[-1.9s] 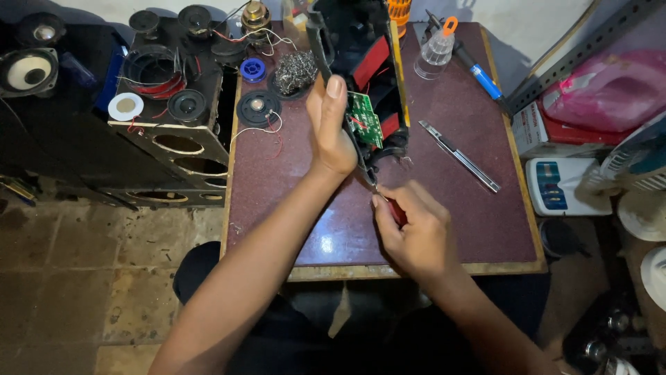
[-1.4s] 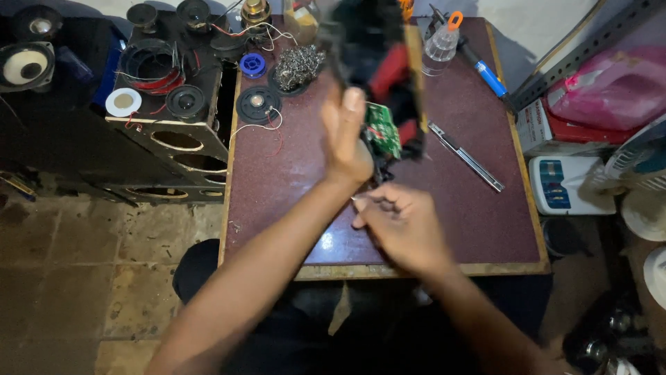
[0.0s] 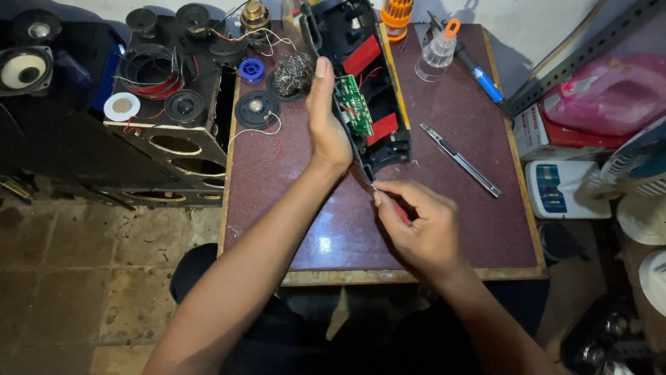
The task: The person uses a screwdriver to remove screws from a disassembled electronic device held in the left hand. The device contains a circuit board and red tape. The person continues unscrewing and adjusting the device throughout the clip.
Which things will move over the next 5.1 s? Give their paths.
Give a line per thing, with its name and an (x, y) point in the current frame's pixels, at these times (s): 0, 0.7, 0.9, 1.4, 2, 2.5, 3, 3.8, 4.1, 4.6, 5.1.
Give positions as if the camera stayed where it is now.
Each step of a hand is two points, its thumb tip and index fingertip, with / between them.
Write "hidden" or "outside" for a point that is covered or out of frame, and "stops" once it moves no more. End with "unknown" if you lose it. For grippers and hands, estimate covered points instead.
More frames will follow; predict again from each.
left hand: (324, 92)/(321, 64) (316, 78)/(317, 58) (318, 81)/(318, 60) (313, 82)/(315, 60) (318, 81)/(318, 60) (320, 81)/(321, 60) (319, 82)/(321, 62) (320, 82)/(322, 63) (315, 84)/(327, 68) (320, 80)/(333, 64) (320, 79)/(330, 64)

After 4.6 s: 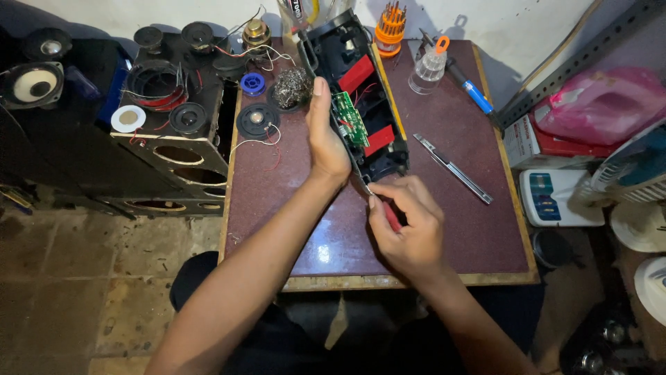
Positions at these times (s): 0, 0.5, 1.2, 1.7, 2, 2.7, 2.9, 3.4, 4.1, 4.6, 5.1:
red-handled screwdriver: (388, 213) (385, 209) (387, 205) (384, 207) (383, 207) (388, 203) (386, 202) (380, 193) stops
left hand: (318, 93)/(330, 78) (318, 92)/(327, 78) (330, 81)/(333, 64) (313, 91)/(325, 74) (318, 89)/(334, 68) (323, 97)/(338, 81) (328, 91)/(346, 73) (319, 99)/(332, 82) (317, 88)/(329, 64) (313, 96)/(323, 75) (315, 93)/(323, 73)
right hand: (376, 196)/(369, 186) (375, 191)/(367, 182) (371, 187)/(367, 181) (370, 189)/(369, 185) (368, 186)/(368, 185) (372, 182)/(371, 181) (372, 181)/(371, 181) (367, 174)/(365, 174) (367, 173)/(366, 172) (364, 169)/(365, 172) (366, 177)/(366, 173)

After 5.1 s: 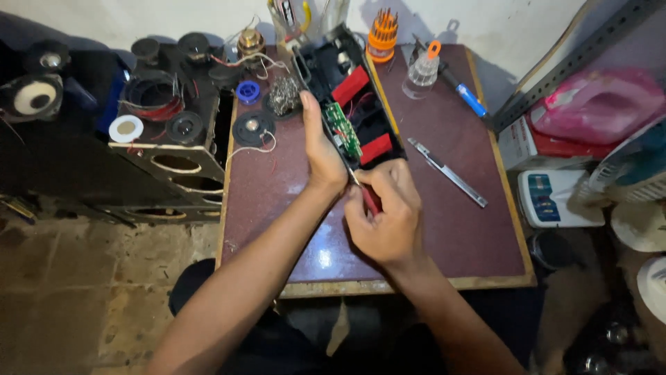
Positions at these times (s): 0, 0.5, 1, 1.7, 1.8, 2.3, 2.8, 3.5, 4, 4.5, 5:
red-handled screwdriver: (367, 198) (384, 202) (381, 214) (374, 209) (374, 208) (368, 202) (377, 202) (388, 214) (385, 204) (382, 193) (375, 199)
left hand: (308, 100)/(316, 80) (310, 86)/(329, 59) (306, 94)/(330, 66) (301, 93)/(313, 68) (302, 92)/(314, 66) (301, 90)/(314, 65) (304, 86)/(320, 64) (301, 100)/(312, 82) (307, 86)/(321, 63) (309, 92)/(320, 70) (316, 97)/(325, 76)
right hand: (358, 182)/(357, 177) (373, 188)/(367, 174) (371, 201)/(370, 187) (366, 197)/(362, 193) (367, 195)/(364, 191) (362, 191)/(359, 184) (366, 191)/(365, 181) (377, 198)/(369, 198) (349, 205)/(339, 208) (355, 179)/(365, 174) (365, 176)/(358, 180)

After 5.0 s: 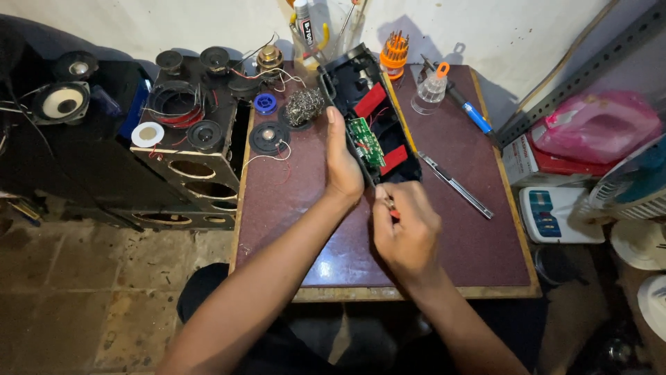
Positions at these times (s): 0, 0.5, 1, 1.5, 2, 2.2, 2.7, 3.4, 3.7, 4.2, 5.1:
black speaker housing with circuit board and red tape: (373, 125) (371, 125) (367, 125) (349, 116) (346, 114) (348, 114) (375, 128) stops
red-handled screwdriver: (392, 210) (395, 205) (445, 204) (450, 208) (447, 196) (449, 194) (404, 225) (397, 227) (395, 226) (394, 221) (393, 215)
left hand: (334, 112)/(341, 93) (328, 119)/(335, 101) (323, 101)/(338, 76) (289, 92)/(342, 62) (283, 89)/(328, 54) (280, 94)/(323, 61) (331, 105)/(353, 81) (331, 107)/(356, 83) (328, 108)/(348, 86) (326, 110)/(341, 93) (334, 105)/(347, 88)
right hand: (383, 188)/(376, 192) (375, 183)/(377, 189) (427, 183)/(422, 192) (435, 186)/(424, 195) (447, 198)/(435, 177) (444, 188)/(448, 174) (392, 214)/(393, 200) (387, 215)/(384, 202) (385, 212)/(378, 201) (383, 209)/(375, 196) (383, 207)/(374, 197)

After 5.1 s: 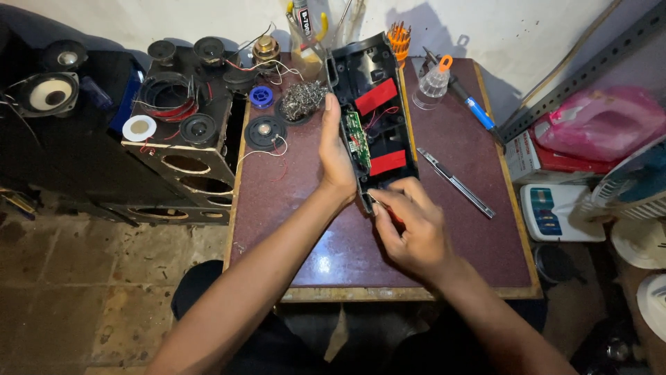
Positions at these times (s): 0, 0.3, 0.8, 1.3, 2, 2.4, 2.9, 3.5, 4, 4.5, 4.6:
red-handled screwdriver: (389, 213) (389, 210) (387, 207) (376, 203) (371, 199) hidden hidden hidden hidden hidden hidden
left hand: (330, 97)/(343, 79) (326, 96)/(345, 78) (328, 93)/(340, 76) (335, 91)/(340, 75) (337, 86)/(339, 72) (335, 89)/(337, 75) (333, 92)/(336, 84) (331, 91)/(337, 82) (343, 88)/(347, 72) (338, 83)/(364, 68) (335, 85)/(361, 72)
right hand: (379, 203)/(370, 193) (378, 201)/(368, 191) (375, 199)/(366, 189) (371, 199)/(366, 191) (369, 198)/(363, 193) (368, 198)/(364, 193) (369, 199)/(365, 194) (366, 194)/(367, 195) (367, 191)/(373, 197) (362, 195)/(366, 198) (364, 196)/(366, 197)

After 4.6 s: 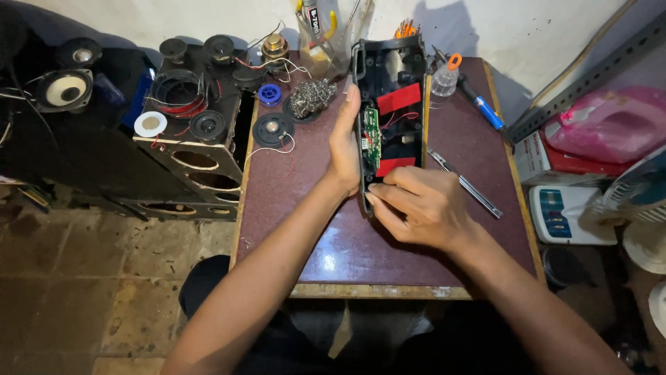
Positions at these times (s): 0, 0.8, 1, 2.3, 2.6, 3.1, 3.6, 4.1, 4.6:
red-handled screwdriver: hidden (384, 202) (391, 196) (375, 196) (377, 196) (373, 196) (383, 198) (393, 200) (404, 203)
left hand: (343, 82)/(369, 69) (362, 83)/(394, 74) (355, 86)/(376, 74) (365, 80)/(378, 66) (357, 82)/(380, 72) (358, 82)/(379, 72) (360, 82)/(375, 72) (357, 84)/(379, 73) (353, 96)/(368, 87)
right hand: (370, 193)/(372, 195) (366, 194)/(365, 196) (383, 192)/(377, 188) (377, 197)/(375, 197) (376, 194)/(375, 197) (374, 195)/(374, 197) (370, 197)/(371, 197) (368, 195)/(373, 198) (388, 199)/(387, 194)

